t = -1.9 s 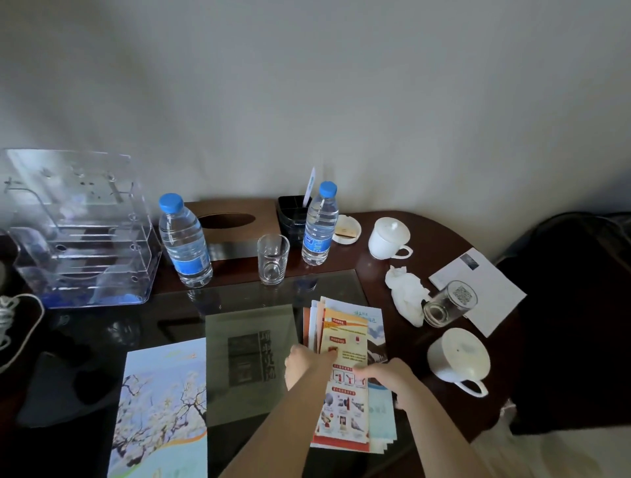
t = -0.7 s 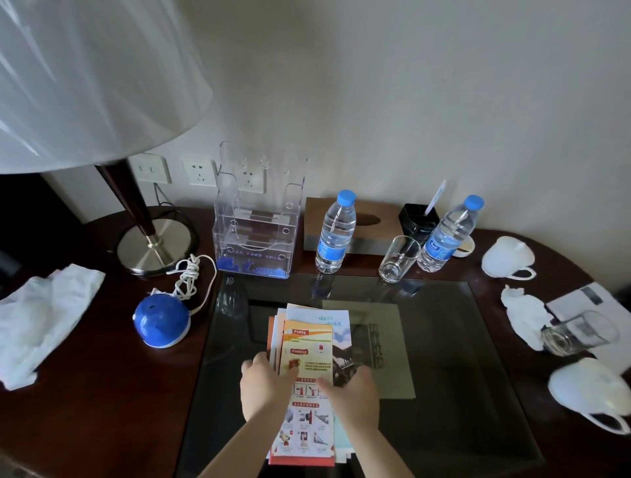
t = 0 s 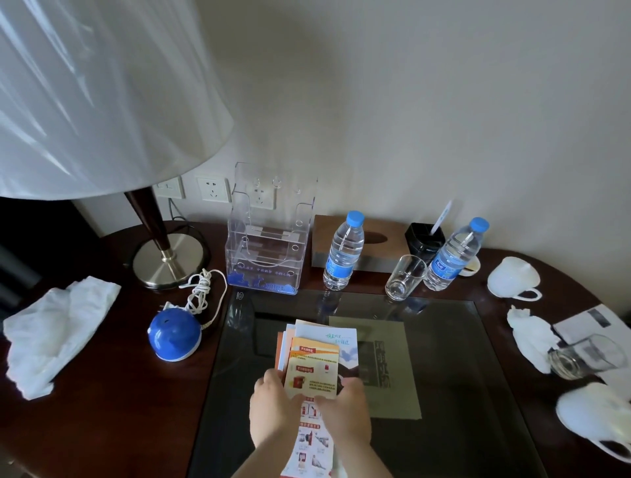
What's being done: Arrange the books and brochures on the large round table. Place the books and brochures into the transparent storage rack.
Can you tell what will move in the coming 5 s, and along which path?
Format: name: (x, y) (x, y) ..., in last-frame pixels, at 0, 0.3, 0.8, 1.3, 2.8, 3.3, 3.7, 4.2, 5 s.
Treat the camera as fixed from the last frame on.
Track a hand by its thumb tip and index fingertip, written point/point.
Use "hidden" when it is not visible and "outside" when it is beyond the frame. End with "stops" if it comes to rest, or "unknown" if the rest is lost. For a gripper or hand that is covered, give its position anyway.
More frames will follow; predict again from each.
yellow and red safety leaflet: (311, 406) (305, 405) (286, 224) (272, 224) (279, 241) stops
horse statue brochure: (347, 365) (347, 365) (347, 365) (347, 365) (347, 365) (347, 365) (328, 392) (328, 395) (295, 261)
left hand: (301, 390)/(284, 372) (292, 380)/(278, 381) (255, 218)/(250, 214) (245, 217)/(241, 214) (259, 220)/(252, 214) (327, 322)/(316, 299) (318, 385)/(309, 353) (305, 387)/(304, 358) (257, 244)/(257, 241)
right hand: (315, 391)/(332, 383) (320, 397)/(317, 401) (308, 227)/(309, 228) (294, 218)/(296, 224) (290, 217)/(308, 189) (329, 321)/(338, 294) (339, 388)/(355, 356) (342, 390)/(356, 375) (328, 269)/(325, 262)

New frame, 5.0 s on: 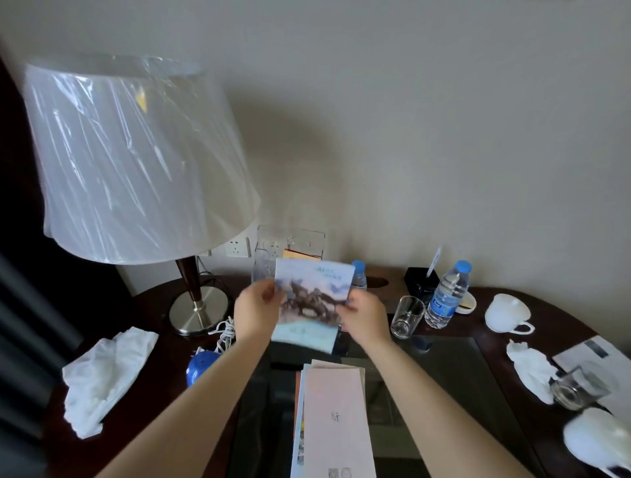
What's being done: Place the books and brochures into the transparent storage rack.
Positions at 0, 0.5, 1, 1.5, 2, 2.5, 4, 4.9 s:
horse statue brochure: (311, 304) (293, 258) (283, 271) (281, 281) (291, 293) stops
pink brochure with red gate picture: (337, 424) (337, 424) (337, 424) (337, 424) (341, 435) (353, 442) (347, 439) (340, 405)
left hand: (281, 291)/(281, 289) (264, 252)/(263, 252) (260, 266)/(259, 271) (265, 274)/(259, 265) (307, 416)/(306, 402) (323, 425)/(321, 409) (307, 437)/(304, 435) (314, 395)/(319, 393)
right hand: (337, 309)/(334, 303) (324, 262)/(320, 260) (314, 275)/(313, 276) (314, 284)/(318, 277) (354, 412)/(372, 406) (364, 435)/(372, 438) (359, 457)/(364, 456) (358, 411)/(358, 407)

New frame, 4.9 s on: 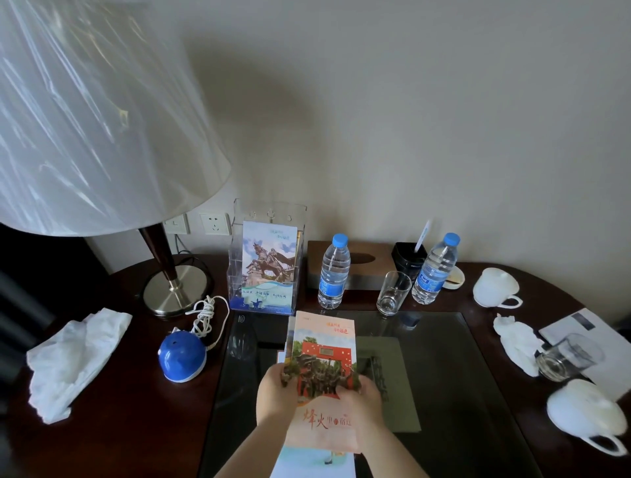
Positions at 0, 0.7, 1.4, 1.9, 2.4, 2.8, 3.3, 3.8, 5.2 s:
pink brochure with red gate picture: (322, 381) (307, 204) (267, 244) (268, 265) stops
pale blue illustrated brochure bundle: hidden (314, 393) (314, 393) (314, 393) (314, 393) (317, 417) (322, 419) (375, 398) (365, 362)
left hand: (292, 372)/(298, 370) (260, 221)/(269, 213) (239, 246)/(236, 240) (243, 261)/(246, 255) (243, 271)/(244, 256) (281, 412)/(278, 404) (300, 412)/(296, 409) (326, 379)/(325, 395) (306, 375)/(303, 371)
right hand: (339, 387)/(339, 384) (341, 196)/(347, 176) (294, 225)/(294, 221) (299, 246)/(301, 241) (284, 262)/(285, 242) (343, 391)/(355, 382) (330, 427)/(346, 426) (387, 397)/(382, 387) (380, 368)/(374, 357)

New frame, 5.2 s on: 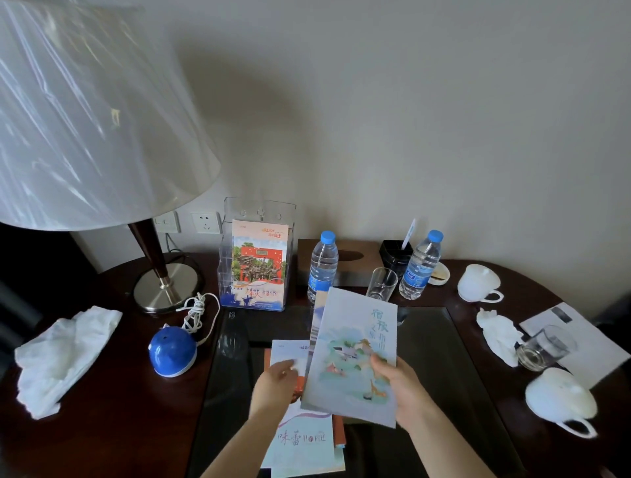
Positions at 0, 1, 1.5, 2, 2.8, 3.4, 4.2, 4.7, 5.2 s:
pale blue illustrated brochure bundle: (353, 357) (334, 360) (314, 357) (303, 373) (312, 134) (270, 185) (268, 203) (269, 196) (269, 196)
orange-brown booklet with QR codes: (338, 430) (338, 430) (338, 430) (338, 430) (338, 430) (338, 430) (338, 430) (338, 430) (293, 379)
left hand: (294, 368)/(292, 365) (272, 355)/(280, 352) (278, 374)/(286, 362) (277, 399)/(278, 381) (253, 237)/(251, 207) (243, 239)/(250, 221) (249, 231)/(252, 215) (255, 254)/(260, 232) (283, 390)/(261, 387)
right hand: (365, 360)/(360, 350) (341, 367)/(339, 350) (320, 370)/(327, 351) (320, 404)/(315, 371) (340, 154)/(340, 141) (293, 187)/(294, 182) (287, 211)/(290, 197) (315, 198)/(307, 183) (332, 399)/(351, 396)

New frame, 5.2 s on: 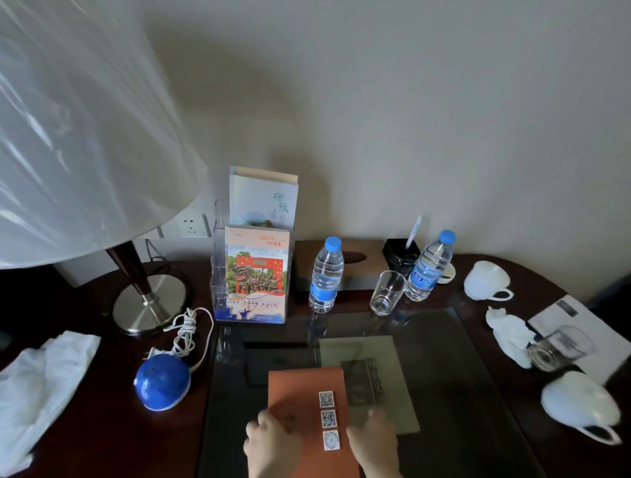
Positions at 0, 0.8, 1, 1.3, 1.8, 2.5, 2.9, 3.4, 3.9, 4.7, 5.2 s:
orange-brown booklet with QR codes: (311, 424) (320, 448) (322, 450) (314, 446) (223, 443) (258, 411) (249, 377) (224, 217) (206, 228) (217, 264) (213, 259)
blossom picture brochure: hidden outside outside outside (320, 455) (341, 376) (299, 380) (277, 232) (252, 238) (253, 272) (249, 273)
left hand: (292, 418)/(267, 414) (293, 447)/(282, 437) (295, 444)/(281, 443) (287, 433)/(279, 436) (192, 440)/(187, 429) (230, 405)/(231, 402) (254, 364)/(259, 364) (243, 240)/(233, 238) (225, 244)/(218, 243) (227, 264)/(213, 263) (222, 273)/(215, 270)
right hand: (346, 422)/(364, 415) (343, 442)/(344, 440) (344, 445)/(345, 441) (341, 423)/(341, 426) (316, 469)/(357, 445) (360, 386)/(356, 368) (322, 383)/(321, 371) (302, 246)/(307, 240) (284, 243)/(285, 239) (280, 272)/(287, 263) (281, 269)/(284, 265)

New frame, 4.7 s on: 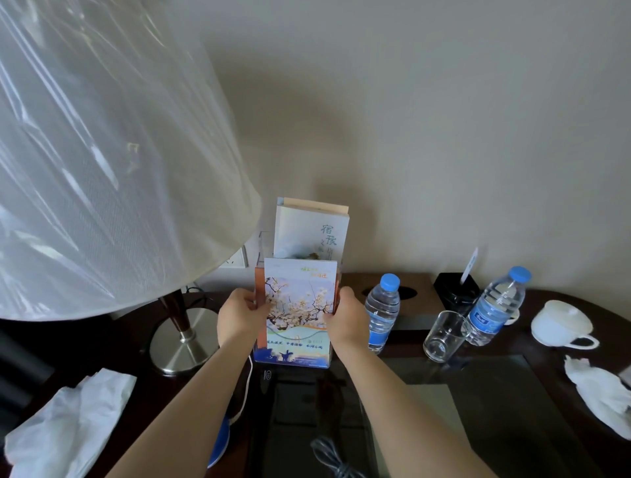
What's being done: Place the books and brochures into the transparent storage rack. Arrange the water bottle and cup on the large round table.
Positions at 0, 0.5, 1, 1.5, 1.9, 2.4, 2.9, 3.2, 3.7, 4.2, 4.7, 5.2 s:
water bottle with blue cap: (495, 307) (495, 307) (495, 307) (495, 307) (495, 307) (495, 307) (496, 309) (489, 308) (546, 329) (406, 321) (401, 314) (401, 316)
left hand: (271, 301)/(256, 299) (264, 310)/(257, 307) (266, 332)/(253, 301) (280, 351)/(261, 324) (375, 339)/(349, 308) (455, 297)/(426, 271) (410, 298)/(380, 281) (400, 296)/(380, 286) (384, 297)/(370, 283) (379, 299)/(366, 283) (385, 294)/(369, 285) (386, 295)/(367, 286)
right hand: (327, 311)/(335, 301) (329, 308)/(332, 303) (321, 333)/(330, 311) (309, 356)/(326, 308) (419, 351)/(427, 314) (542, 330)/(542, 307) (512, 297)/(535, 288) (502, 287)/(510, 284) (553, 295)/(555, 287) (416, 294)/(423, 285) (406, 291)/(410, 284) (410, 294)/(416, 286)

